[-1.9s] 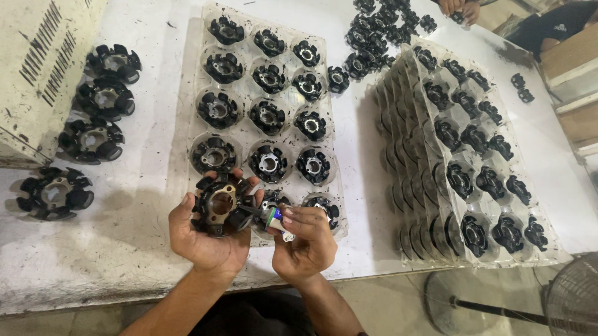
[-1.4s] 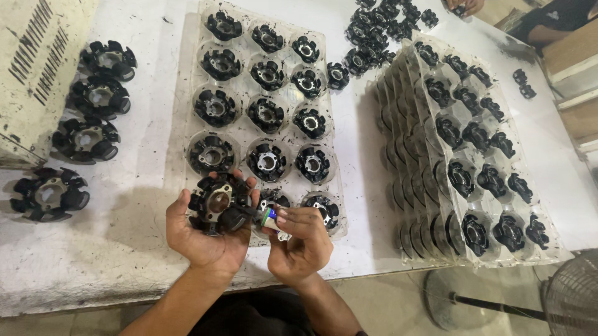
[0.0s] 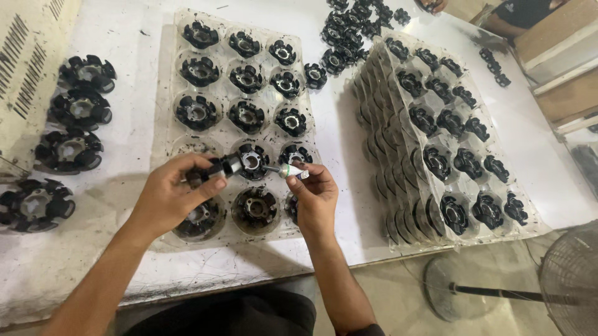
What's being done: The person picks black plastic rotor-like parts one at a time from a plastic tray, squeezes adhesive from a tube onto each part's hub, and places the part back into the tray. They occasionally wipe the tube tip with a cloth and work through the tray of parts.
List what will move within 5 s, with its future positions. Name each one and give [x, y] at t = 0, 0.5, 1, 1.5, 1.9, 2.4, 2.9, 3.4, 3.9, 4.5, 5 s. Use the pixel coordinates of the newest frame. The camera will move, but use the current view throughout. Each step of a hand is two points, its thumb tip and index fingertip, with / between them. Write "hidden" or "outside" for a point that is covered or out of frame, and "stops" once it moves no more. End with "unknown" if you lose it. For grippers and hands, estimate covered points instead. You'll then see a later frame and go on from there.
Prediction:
white adhesive tube with dark nozzle: [291, 171] [275, 166] [271, 191] [272, 193] [272, 194] [273, 195] [278, 197] [277, 196] [272, 196] [306, 178] [311, 177]
black rotor with metal hub: [215, 170] [209, 148] [222, 171] [223, 173] [222, 173] [217, 169] [218, 173] [223, 175] [224, 175] [201, 158] [192, 153]
left hand: [219, 183]/[212, 168] [179, 137]/[207, 114] [192, 175]/[231, 147] [196, 172]/[233, 146] [196, 171]/[232, 146] [184, 168]/[213, 141] [187, 169]/[212, 149] [192, 167]/[218, 153] [186, 166]/[221, 157] [198, 144]/[203, 141] [272, 174]/[248, 165]
right hand: [290, 179]/[300, 168] [273, 174]/[286, 167] [275, 198]/[284, 201] [270, 198]/[283, 205] [268, 197]/[284, 206] [270, 198]/[283, 205] [270, 201]/[291, 208] [272, 200]/[288, 208] [270, 200]/[287, 204] [305, 186]/[321, 179] [310, 187]/[320, 175]

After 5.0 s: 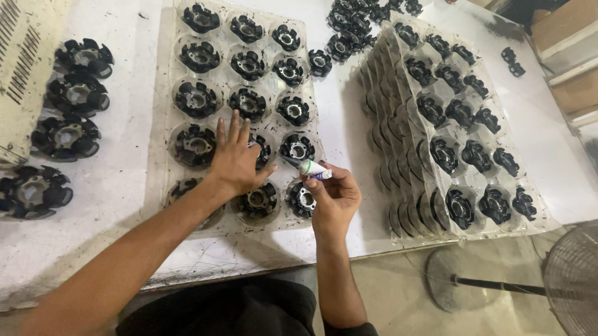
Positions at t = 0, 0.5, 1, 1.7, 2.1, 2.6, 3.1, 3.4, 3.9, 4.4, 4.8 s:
white adhesive tube with dark nozzle: [312, 169] [308, 167] [292, 157] [277, 172] [275, 174] [279, 176] [287, 168] [280, 178] [278, 180] [326, 172] [328, 176]
black rotor with metal hub: [251, 150] [249, 171] [197, 112] [206, 148] [215, 150] [220, 147] [216, 152] [218, 158] [219, 159] [246, 142] [255, 150]
left hand: [273, 165]/[249, 155] [263, 183]/[245, 171] [180, 105]/[200, 77] [222, 146]/[237, 122] [226, 145]/[240, 123] [217, 143]/[234, 122] [186, 151]/[209, 123] [189, 154]/[211, 131] [188, 149]/[215, 133] [235, 116]/[241, 119] [260, 144]/[270, 135]
right hand: [311, 179]/[322, 168] [308, 173]/[316, 164] [291, 166]/[304, 158] [279, 179]/[290, 176] [276, 180]/[289, 178] [280, 181]/[293, 179] [284, 177]/[301, 173] [272, 184]/[294, 183] [271, 186]/[292, 185] [321, 181]/[338, 180] [325, 184]/[341, 183]

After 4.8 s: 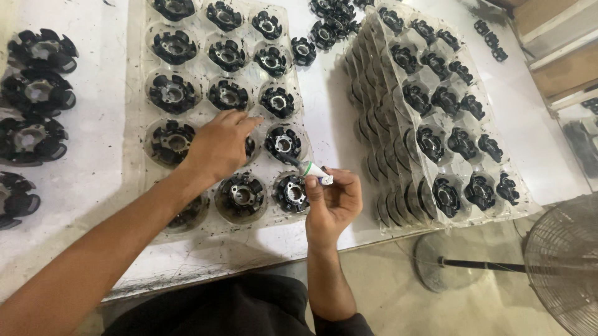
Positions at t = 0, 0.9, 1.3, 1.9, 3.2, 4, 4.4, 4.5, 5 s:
white adhesive tube with dark nozzle: [313, 171] [292, 165] [279, 186] [277, 192] [279, 188] [287, 183] [332, 174] [339, 174] [348, 181]
black rotor with metal hub: [241, 194] [202, 138] [226, 157] [230, 163] [219, 165] [218, 156] [244, 201] [244, 200] [244, 194]
left hand: [243, 138]/[253, 129] [189, 150]/[198, 120] [197, 153]/[228, 129] [222, 170]/[239, 141] [176, 155]/[210, 135] [184, 139]/[216, 131] [246, 191]/[258, 181] [267, 193]/[272, 186] [302, 221]/[292, 199]
right hand: [311, 179]/[327, 177] [291, 174]/[300, 163] [273, 195]/[294, 188] [280, 200]/[288, 197] [273, 192]/[293, 194] [283, 188]/[300, 184] [329, 181]/[347, 179] [337, 181]/[353, 180] [345, 189]/[361, 184]

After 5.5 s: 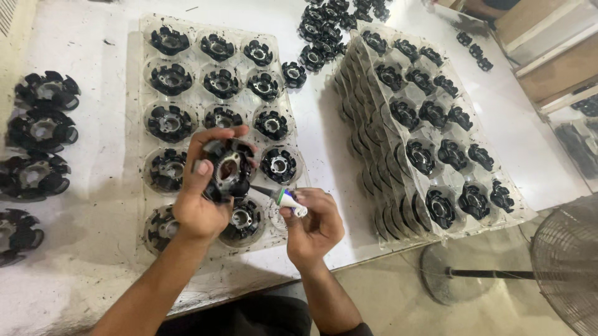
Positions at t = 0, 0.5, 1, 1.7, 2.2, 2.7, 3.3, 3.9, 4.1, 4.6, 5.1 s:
white adhesive tube with dark nozzle: [287, 199] [290, 212] [286, 216] [291, 211] [286, 209] [285, 207] [356, 214] [335, 206] [311, 216] [271, 227] [268, 254]
black rotor with metal hub: [228, 170] [234, 188] [239, 191] [229, 190] [231, 192] [232, 192] [298, 221] [289, 212] stops
black rotor with metal hub: [278, 165] [278, 165] [278, 165] [278, 165] [278, 165] [278, 165] [278, 165] [282, 191] [255, 237] [209, 205] [210, 223]
left hand: [208, 166]/[227, 135] [233, 191]/[245, 166] [237, 192]/[247, 167] [195, 185]/[219, 161] [198, 183]/[224, 168] [198, 180]/[232, 166] [301, 208]/[304, 205] [288, 202]/[274, 185] [273, 254]/[253, 231] [179, 202]/[207, 172] [199, 231]/[221, 204]
right hand: [284, 207]/[302, 200] [287, 216]/[303, 216] [296, 227]/[299, 220] [287, 217]/[306, 215] [282, 212]/[298, 211] [283, 213]/[299, 208] [356, 221]/[371, 218] [336, 214]/[345, 204] [311, 223]/[320, 211] [263, 233]/[280, 226] [261, 259]/[278, 260]

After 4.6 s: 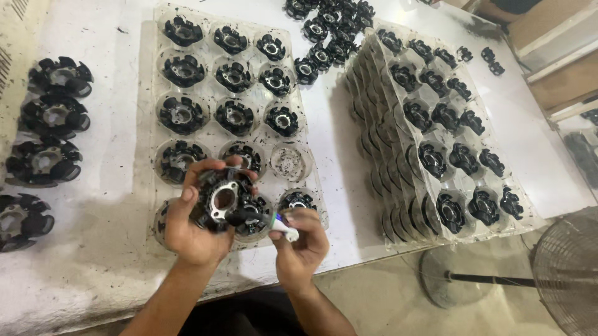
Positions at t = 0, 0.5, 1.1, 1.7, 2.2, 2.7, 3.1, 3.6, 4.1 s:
white adhesive tube with dark nozzle: [280, 224] [278, 251] [275, 232] [278, 232] [283, 227] [284, 231] [283, 224] [356, 217] [328, 198]
black rotor with metal hub: [223, 199] [228, 219] [233, 202] [234, 200] [231, 201] [231, 207] [234, 203] [296, 163] [288, 163]
left hand: [192, 194]/[220, 165] [212, 225]/[234, 198] [214, 195]/[240, 175] [214, 194]/[239, 176] [192, 192]/[223, 174] [196, 200]/[227, 183] [202, 192]/[231, 180] [297, 145]/[303, 143] [209, 116]/[174, 119]
right hand: [272, 229]/[289, 223] [270, 255]/[288, 257] [270, 234]/[284, 236] [273, 233]/[287, 237] [277, 232]/[293, 229] [274, 232]/[292, 235] [282, 229]/[297, 229] [351, 222]/[366, 222] [327, 204]/[341, 198]

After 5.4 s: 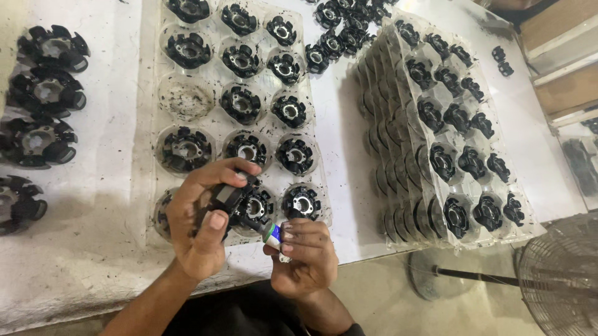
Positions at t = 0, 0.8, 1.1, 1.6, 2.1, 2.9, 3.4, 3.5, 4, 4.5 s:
white adhesive tube with dark nozzle: [274, 236] [276, 233] [278, 235] [284, 231] [280, 230] [301, 219] [313, 215] [314, 212] [295, 221] [285, 244]
black rotor with metal hub: [227, 201] [227, 197] [226, 201] [229, 204] [226, 202] [186, 87] [188, 101] stops
black rotor with metal hub: [188, 49] [188, 49] [188, 49] [188, 49] [188, 49] [188, 49] [188, 51] [190, 50] [209, 167] [233, 213]
left hand: [220, 214]/[236, 182] [224, 208]/[238, 177] [193, 200]/[220, 170] [191, 201]/[219, 170] [190, 195]/[222, 172] [174, 53]/[180, 58] [216, 59]/[184, 46] [218, 58]/[190, 42] [181, 186]/[203, 130] [234, 229]/[250, 190]
right hand: [265, 238]/[287, 246] [269, 234]/[288, 244] [270, 236]/[290, 244] [276, 233]/[296, 243] [275, 231]/[292, 241] [298, 226]/[318, 218] [306, 223]/[324, 217] [307, 222]/[325, 216] [291, 227]/[307, 221] [283, 247]/[297, 249]

